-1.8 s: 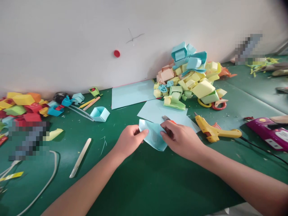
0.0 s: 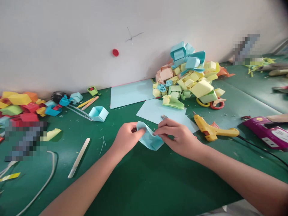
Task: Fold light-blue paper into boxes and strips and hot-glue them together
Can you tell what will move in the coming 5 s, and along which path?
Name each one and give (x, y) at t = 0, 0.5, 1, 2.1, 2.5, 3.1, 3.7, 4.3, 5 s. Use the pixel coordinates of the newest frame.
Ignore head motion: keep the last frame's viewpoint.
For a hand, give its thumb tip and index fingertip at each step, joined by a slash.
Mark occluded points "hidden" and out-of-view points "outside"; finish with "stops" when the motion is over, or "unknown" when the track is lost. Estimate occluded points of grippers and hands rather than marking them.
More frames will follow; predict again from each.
small light-blue paper box: (150, 137) (154, 136) (157, 143) (160, 138) (158, 143) (158, 137) (158, 146) stops
left hand: (146, 129)/(145, 135) (155, 139)/(157, 139) (150, 141)/(154, 132) (157, 141)/(148, 151) (151, 136)/(143, 147) (156, 141)/(151, 144) (156, 144)/(154, 142) (151, 145)/(152, 147) (152, 146)/(155, 146)
right hand: (162, 133)/(154, 137) (160, 135)/(159, 130) (159, 140)/(158, 138) (164, 137)/(169, 137) (163, 139)/(168, 138) (164, 139)/(167, 139) (157, 143)/(159, 144) (161, 143)/(161, 144) (167, 143)/(163, 142)

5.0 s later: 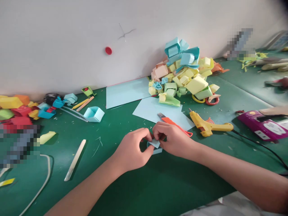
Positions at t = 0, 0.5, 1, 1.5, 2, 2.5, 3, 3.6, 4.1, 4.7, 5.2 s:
small light-blue paper box: (155, 146) (155, 145) (155, 147) (155, 149) (154, 151) (151, 140) (146, 137) (149, 132) (148, 134) (99, 126) (91, 129)
orange utility knife: (173, 124) (173, 124) (173, 124) (173, 124) (173, 124) (173, 124) (173, 124) (173, 124) (173, 124) (167, 123) (179, 125)
left hand: (148, 145)/(151, 145) (151, 143)/(153, 141) (148, 143)/(150, 147) (147, 143)/(148, 150) (148, 145)/(147, 148) (145, 137)/(147, 140) (140, 133)/(145, 131) (149, 139)/(150, 128) (147, 141)/(147, 130) (102, 131)/(96, 130) (99, 133)/(95, 124)
right hand: (163, 141)/(159, 141) (162, 144)/(154, 139) (158, 143)/(158, 143) (157, 143)/(157, 146) (156, 144)/(155, 147) (150, 146)/(150, 132) (150, 150)/(143, 130) (154, 139)/(144, 125) (153, 141)/(145, 128) (167, 132)/(159, 117) (184, 130)/(176, 123)

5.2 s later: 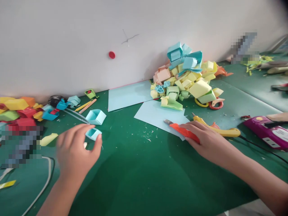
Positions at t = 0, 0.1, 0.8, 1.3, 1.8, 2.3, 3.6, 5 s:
light-blue paper sheet: (157, 115) (157, 115) (162, 115) (140, 91) (161, 163) (153, 162) (156, 168) (152, 183)
orange utility knife: (182, 130) (185, 128) (194, 129) (196, 129) (202, 137) stops
yellow hot glue gun: (212, 130) (217, 129) (225, 130) (227, 134) stops
left hand: (101, 136)/(97, 127) (120, 138)/(123, 130) (140, 116)/(139, 118) (104, 107)/(92, 99) (136, 138)/(131, 125) (132, 133)/(128, 123) (131, 133)/(129, 133) (136, 151)/(145, 148)
right hand: (187, 135)/(179, 127) (189, 134)/(181, 126) (197, 137)/(192, 131) (197, 137)/(191, 130) (164, 139)/(160, 122) (161, 135)/(158, 117) (161, 134)/(168, 138) (164, 142)/(157, 125)

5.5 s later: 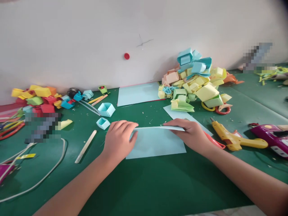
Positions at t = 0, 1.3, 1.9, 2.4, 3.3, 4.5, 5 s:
light-blue paper sheet: (155, 142) (158, 143) (156, 143) (155, 139) (155, 140) (150, 140) (149, 140)
left hand: (135, 131)/(139, 127) (151, 153)/(152, 130) (151, 155)/(154, 133) (148, 148)/(151, 134) (147, 149)/(151, 139) (129, 139)/(135, 137) (129, 141)/(134, 137)
right hand: (171, 129)/(164, 126) (174, 133)/(162, 135) (170, 148)/(156, 138) (169, 144)/(159, 143) (170, 145)/(161, 148) stops

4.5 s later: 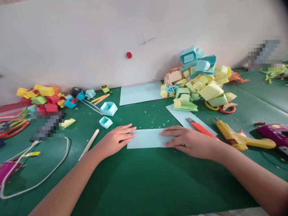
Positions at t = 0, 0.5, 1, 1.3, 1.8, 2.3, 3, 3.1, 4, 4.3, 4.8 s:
light-blue paper sheet: (152, 139) (152, 138) (152, 138) (154, 137) (155, 137) (155, 137) (156, 135) stops
left hand: (131, 138)/(137, 135) (131, 140)/(136, 136) (132, 143)/(138, 136) (132, 150)/(138, 136) (131, 144)/(138, 136) (132, 148)/(137, 136) (133, 146)/(140, 140) (133, 146)/(140, 140) (135, 143)/(140, 140) (135, 144)/(140, 140) (131, 143)/(142, 139)
right hand: (173, 144)/(164, 147) (173, 145)/(163, 147) (175, 144)/(165, 147) (175, 144)/(167, 146) (176, 144)/(168, 145) (177, 143)/(169, 144) (182, 137)/(172, 138) (182, 137)/(172, 137) (181, 134)/(171, 136) stops

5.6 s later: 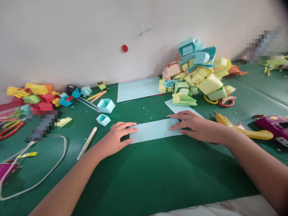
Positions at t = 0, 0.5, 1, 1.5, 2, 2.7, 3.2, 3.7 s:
left hand: (132, 138)/(138, 131) (132, 138)/(139, 132) (132, 137)/(139, 132) (132, 138)/(139, 133) (131, 139)/(141, 134) (131, 140)/(141, 135) (131, 142)/(134, 142) (131, 141)/(138, 136)
right hand: (179, 130)/(169, 130) (180, 130)/(170, 130) (179, 130)/(170, 130) (179, 129)/(171, 130) (175, 136)/(171, 138) (165, 146)/(164, 142) (138, 132)/(129, 124) (139, 143)/(124, 125)

